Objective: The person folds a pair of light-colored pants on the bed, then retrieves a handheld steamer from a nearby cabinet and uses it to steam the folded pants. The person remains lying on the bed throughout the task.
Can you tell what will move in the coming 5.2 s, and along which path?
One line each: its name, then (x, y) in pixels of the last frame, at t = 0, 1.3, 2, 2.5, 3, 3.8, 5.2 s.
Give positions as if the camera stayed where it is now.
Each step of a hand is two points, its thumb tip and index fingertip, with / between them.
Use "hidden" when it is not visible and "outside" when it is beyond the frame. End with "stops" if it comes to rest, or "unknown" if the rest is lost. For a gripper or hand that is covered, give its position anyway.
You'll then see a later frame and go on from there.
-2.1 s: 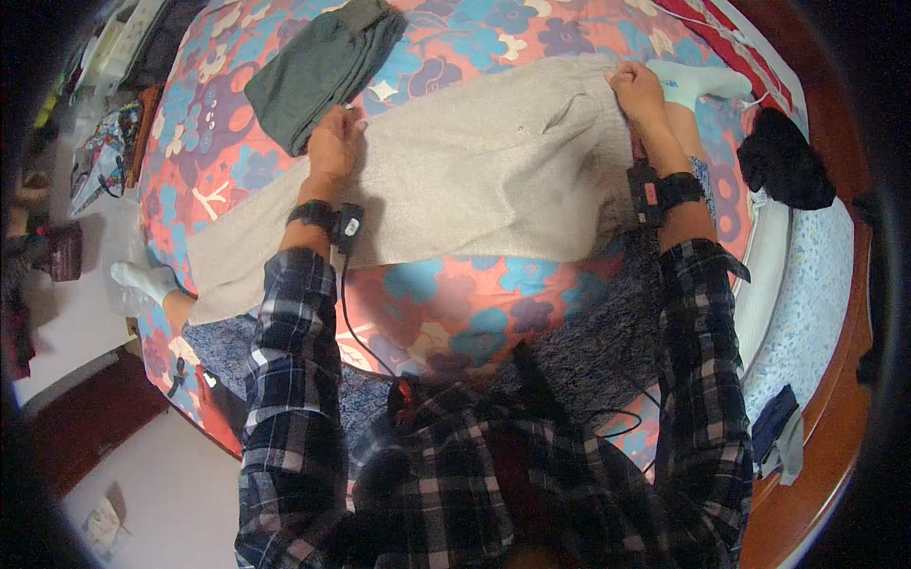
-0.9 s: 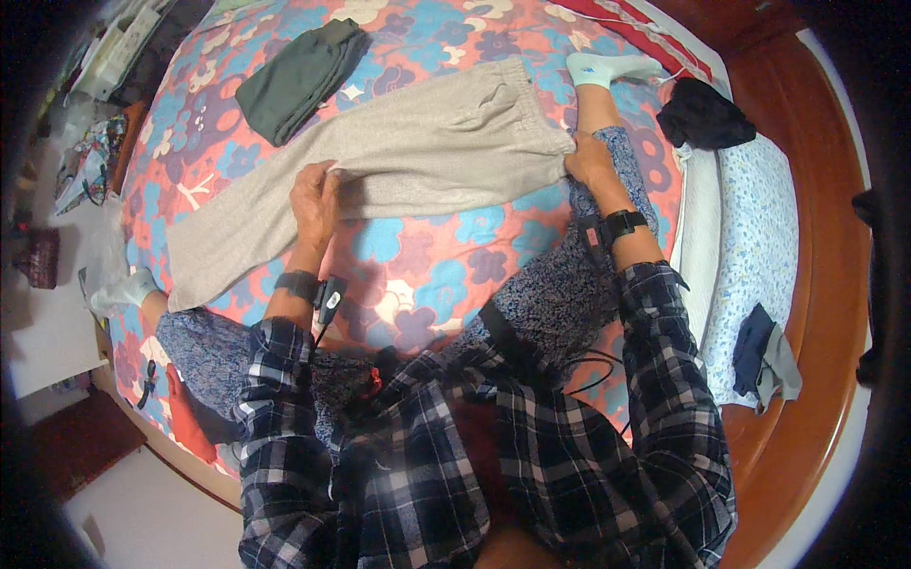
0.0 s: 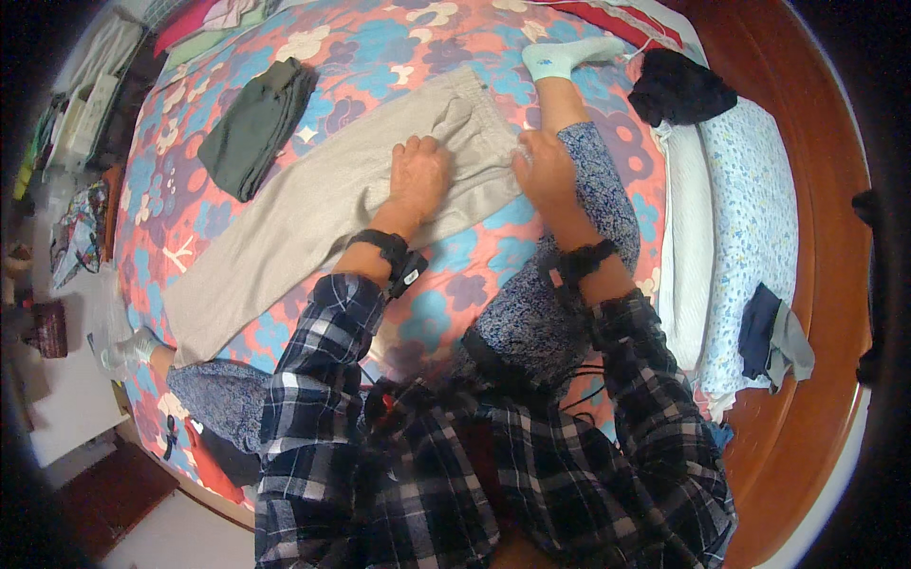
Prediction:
light beige pants: (330, 192) (348, 192) (337, 201) (313, 212) (320, 212) (311, 213) (306, 213)
left hand: (446, 170)/(442, 160) (473, 186)/(482, 156) (529, 190)/(522, 152) (386, 260)/(385, 234) (322, 229)/(318, 217) (345, 264)/(340, 241) (385, 206)/(385, 206)
right hand: (515, 149)/(525, 137) (517, 98)/(513, 101) (527, 118)/(538, 122) (488, 149)/(491, 119) (411, 218)/(391, 191) (378, 223)/(370, 216) (337, 211)/(324, 205)

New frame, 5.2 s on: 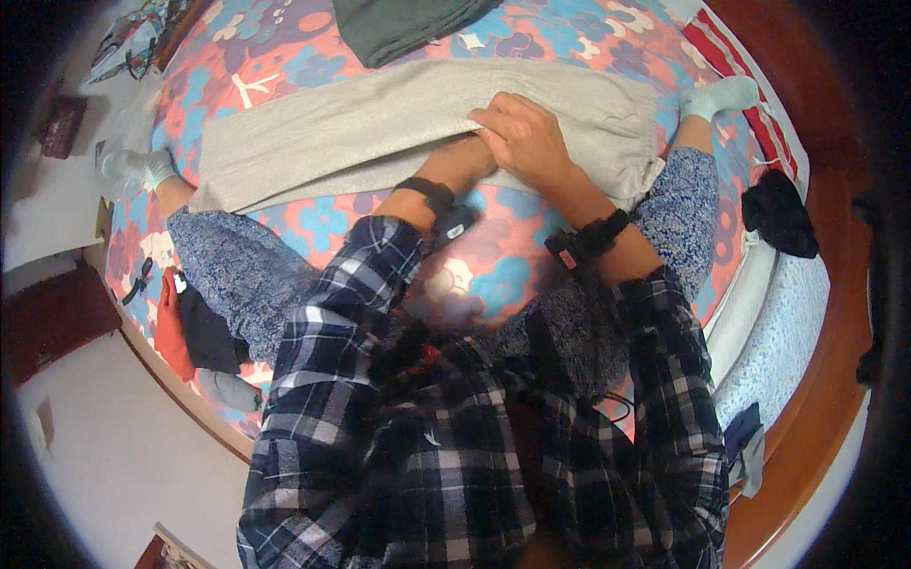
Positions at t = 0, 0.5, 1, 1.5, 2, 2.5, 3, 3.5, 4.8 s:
light beige pants: (434, 114) (412, 126) (428, 124) (446, 122) (437, 120) (437, 123) (443, 122) (434, 128) (405, 118)
left hand: (509, 153)/(502, 153) (510, 189)/(509, 178) (517, 184)/(513, 166) (546, 185)/(546, 154) (586, 226)/(585, 209) (590, 226)/(596, 205) (585, 231)/(595, 212) (592, 250)/(616, 211) (257, 178)/(255, 177)
right hand: (486, 132)/(476, 119) (481, 169)/(471, 154) (486, 169)/(482, 159) (651, 190)/(659, 174) (657, 174)/(664, 162) (643, 169)/(653, 181) (660, 168)/(656, 166) (666, 180)/(668, 178) (534, 241)/(537, 217)

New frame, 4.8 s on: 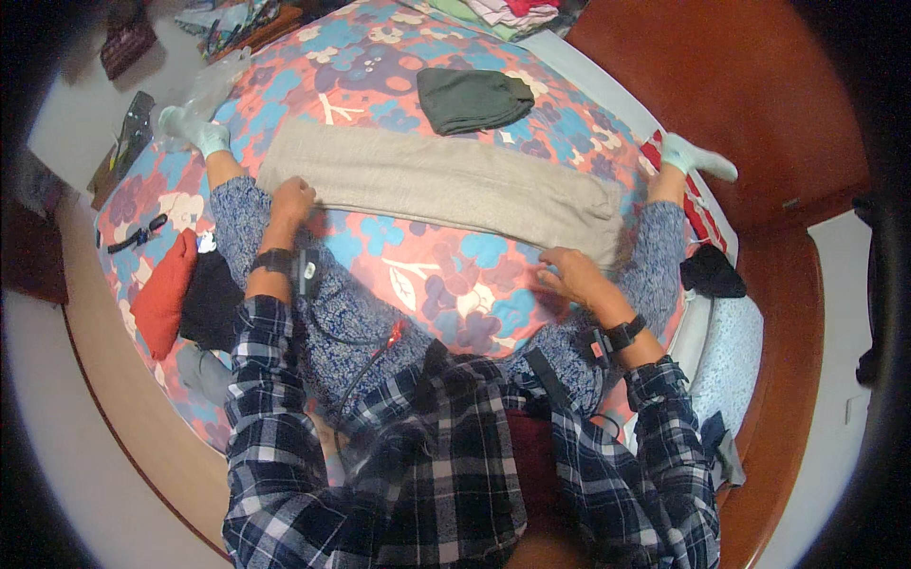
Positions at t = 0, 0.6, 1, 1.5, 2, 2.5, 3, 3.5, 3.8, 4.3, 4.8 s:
light beige pants: (448, 181) (421, 186) (425, 202) (417, 183) (413, 184) (418, 184) (412, 189) (428, 198) (424, 202) (423, 217) (417, 231)
left hand: (310, 188)/(304, 188) (256, 177)/(257, 173) (260, 187)/(248, 187) (278, 190)/(258, 185) (276, 176)/(269, 181) (278, 204)/(260, 208) (260, 206)/(258, 209) (277, 206)/(270, 213) (269, 200)/(259, 203) (280, 139)/(268, 146) (277, 131)/(265, 144)
right hand: (544, 275)/(545, 260) (533, 287)/(533, 281) (479, 241)/(475, 236) (363, 216)/(358, 211) (284, 205)/(292, 186) (285, 174)/(292, 173) (272, 207)/(274, 204) (324, 216)/(317, 210) (431, 208)/(427, 203) (514, 179)/(530, 156) (519, 179)/(542, 161)

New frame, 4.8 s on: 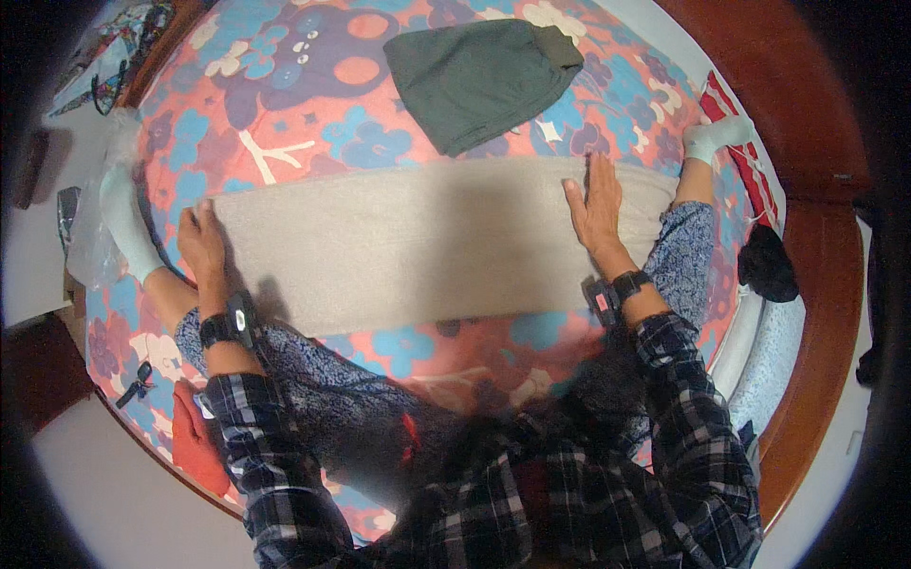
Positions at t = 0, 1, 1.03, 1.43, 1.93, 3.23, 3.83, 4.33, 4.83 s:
light beige pants: (434, 242) (450, 228) (451, 228) (449, 227) (464, 223) (453, 229) stops
left hand: (211, 199)/(206, 217) (409, 179)/(406, 171) (420, 177)/(416, 167) (440, 165)/(436, 157) (525, 190)/(528, 180) (576, 197)/(575, 163) (409, 190)/(393, 152) (345, 229)/(323, 190) (269, 213)/(244, 187)
right hand: (566, 185)/(596, 152) (505, 254)/(504, 219) (520, 254)/(519, 223) (647, 204)/(635, 201) (638, 193)/(630, 191) (583, 203)/(585, 175) (571, 198)/(589, 167) (573, 194)/(590, 164) (582, 195)/(596, 165)

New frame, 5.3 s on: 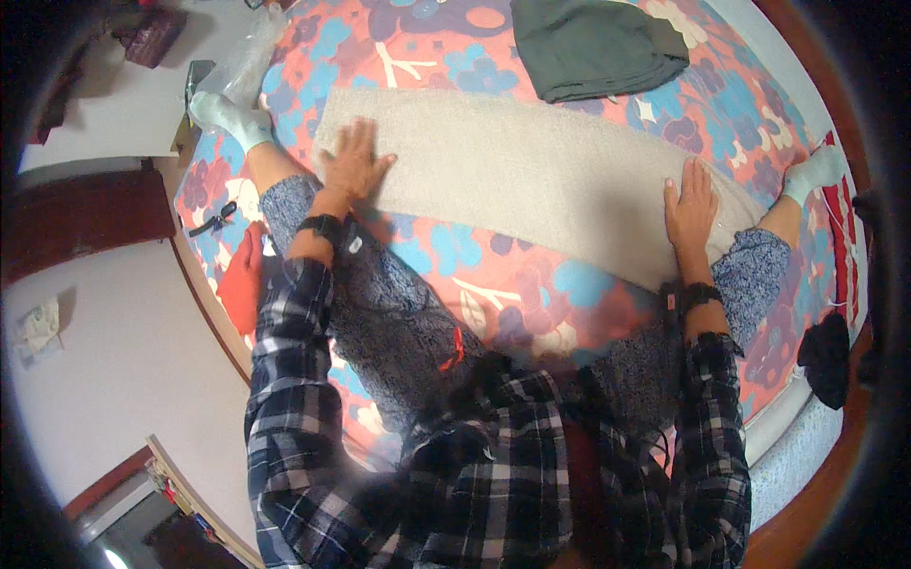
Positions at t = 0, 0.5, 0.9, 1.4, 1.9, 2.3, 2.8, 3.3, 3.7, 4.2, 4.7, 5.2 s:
left hand: (380, 148)/(366, 120) (500, 231)/(501, 188) (466, 191)/(456, 154) (334, 159)/(318, 148) (342, 147)/(327, 152) (340, 142)/(322, 138) (480, 175)/(482, 135) (438, 116)/(432, 88) (501, 103)/(502, 96) (499, 95)/(501, 92) (515, 136)/(517, 111) (400, 105)/(391, 78)
right hand: (670, 183)/(691, 161) (599, 221)/(612, 185) (587, 255)/(601, 215) (598, 255)/(614, 217) (599, 260)/(616, 222) (621, 246)/(646, 217) (519, 178)/(533, 141) (630, 150)/(658, 133) (604, 131)/(608, 120) (606, 122)/(609, 113) (556, 155)/(563, 120) (553, 158)/(562, 120)

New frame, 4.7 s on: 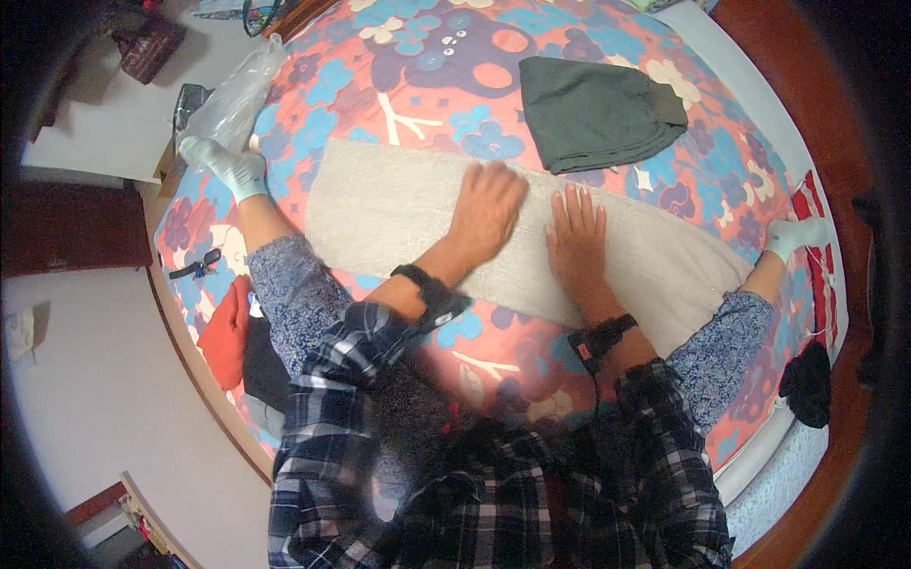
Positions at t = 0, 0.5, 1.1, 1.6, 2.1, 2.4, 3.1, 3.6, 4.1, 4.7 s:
light beige pants: (515, 239) (515, 239) (515, 239) (515, 239) (515, 239) (515, 239) (549, 235) (550, 235) (578, 244) (571, 244)
left hand: (516, 206)/(520, 179) (398, 163)/(389, 132) (440, 196)/(436, 154) (538, 314)/(572, 276) (590, 380)/(601, 354) (486, 298)/(488, 306) (369, 224)/(384, 210) (351, 191)/(356, 192) (371, 208)/(347, 178) (336, 215)/(328, 203)
right hand: (553, 224)/(562, 189) (550, 226)/(562, 188) (689, 257)/(712, 243) (768, 332)/(767, 318) (633, 352)/(646, 322) (612, 341)/(626, 307) (641, 341)/(663, 306) (663, 341)/(677, 312) (680, 341)/(693, 315) (706, 348)/(714, 328)

